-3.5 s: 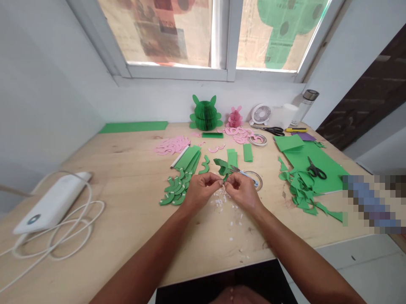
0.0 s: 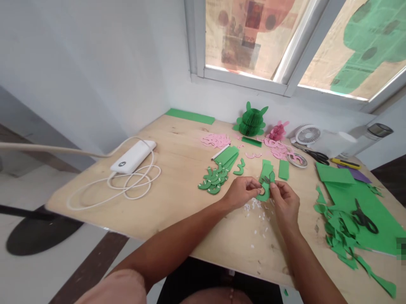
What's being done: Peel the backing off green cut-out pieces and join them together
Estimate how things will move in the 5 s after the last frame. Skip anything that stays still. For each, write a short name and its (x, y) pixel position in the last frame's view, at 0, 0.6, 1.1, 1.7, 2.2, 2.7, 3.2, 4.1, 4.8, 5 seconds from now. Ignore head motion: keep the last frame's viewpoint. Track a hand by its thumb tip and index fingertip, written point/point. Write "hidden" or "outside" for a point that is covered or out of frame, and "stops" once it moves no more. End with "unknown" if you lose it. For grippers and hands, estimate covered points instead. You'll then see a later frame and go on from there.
stack of joined green wavy cut-outs: (265, 186) (268, 185) (266, 187) (265, 187) (264, 188) (261, 190) (264, 187) (262, 190) (259, 192) (259, 191)
green wavy paper cut-out: hidden hidden (207, 181) (205, 178) (208, 187) (248, 179) (261, 191) (259, 190) stops
left hand: (263, 192)/(262, 191) (232, 168)/(232, 170) (202, 191)/(204, 189) (201, 191)/(200, 190) (207, 194)/(206, 198) (247, 195)/(242, 191) (256, 200)/(254, 199) (256, 195)/(254, 198) (257, 190)/(254, 196) (256, 190)/(254, 196)
right hand: (271, 184)/(270, 185) (272, 184)/(272, 187) (269, 184)/(269, 187) (269, 185)/(267, 189) (267, 185)/(268, 191) (264, 187)/(267, 194) (264, 187)/(266, 194) (261, 190)/(261, 193) (258, 192)/(262, 196) (258, 192)/(260, 195)

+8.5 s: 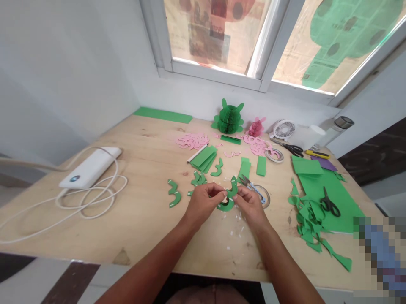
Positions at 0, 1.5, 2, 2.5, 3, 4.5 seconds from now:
right hand: (232, 196)/(229, 196) (230, 195)/(230, 190) (229, 195)/(229, 191) (231, 194)/(230, 192) (234, 191)/(233, 186) (233, 192)/(232, 186)

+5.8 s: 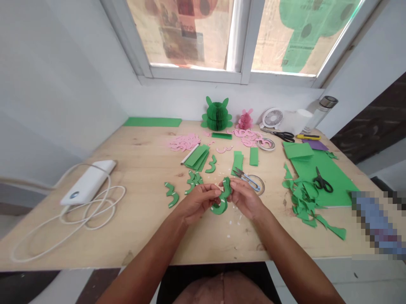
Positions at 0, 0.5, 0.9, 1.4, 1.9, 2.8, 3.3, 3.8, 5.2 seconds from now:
left hand: (224, 193)/(220, 196) (220, 189)/(220, 185) (222, 192)/(222, 179) (222, 192)/(226, 180) (222, 194)/(225, 179) (222, 194)/(226, 180) (220, 200)/(220, 190) (220, 201)/(217, 203) (222, 201)/(217, 197)
right hand: (230, 184)/(224, 187) (229, 188)/(225, 188) (226, 189)/(223, 189) (226, 189)/(222, 189) (226, 189)/(223, 190) (224, 186)/(226, 196) (224, 186)/(218, 191) (223, 188)/(219, 194) (220, 191)/(228, 196)

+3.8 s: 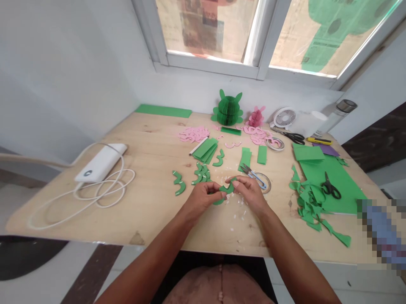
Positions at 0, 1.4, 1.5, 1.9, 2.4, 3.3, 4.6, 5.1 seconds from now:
left hand: (228, 194)/(225, 196) (230, 194)/(224, 190) (230, 195)/(225, 189) (228, 194)/(225, 187) (224, 195)/(222, 192) (222, 201)/(224, 191) (225, 203)/(225, 196) (222, 194)/(223, 197)
right hand: (232, 182)/(227, 187) (229, 184)/(235, 190) (230, 184)/(236, 190) (230, 184)/(233, 189) (231, 186)/(230, 185) (231, 186)/(231, 188) stops

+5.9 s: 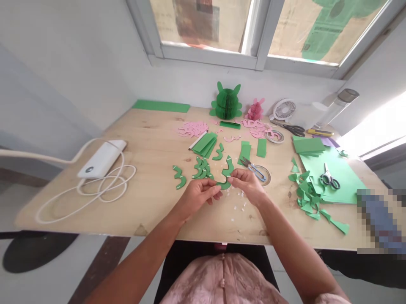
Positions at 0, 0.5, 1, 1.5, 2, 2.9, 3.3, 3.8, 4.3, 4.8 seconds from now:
left hand: (222, 186)/(221, 188) (225, 172)/(222, 175) (227, 172)/(224, 173) (229, 175)/(225, 177) (232, 175)/(229, 166) (234, 177)/(234, 172) (231, 174)/(231, 169) (232, 173)/(228, 164) (236, 166)/(234, 166) (232, 164)/(229, 162)
right hand: (228, 180)/(232, 183) (230, 174)/(231, 177) (232, 175)/(230, 174) (236, 171)/(235, 166) (238, 170)/(237, 173) (235, 172)/(234, 170) (235, 171)/(234, 171) (234, 170)/(234, 169) (235, 169)/(236, 170) (230, 163)/(232, 166)

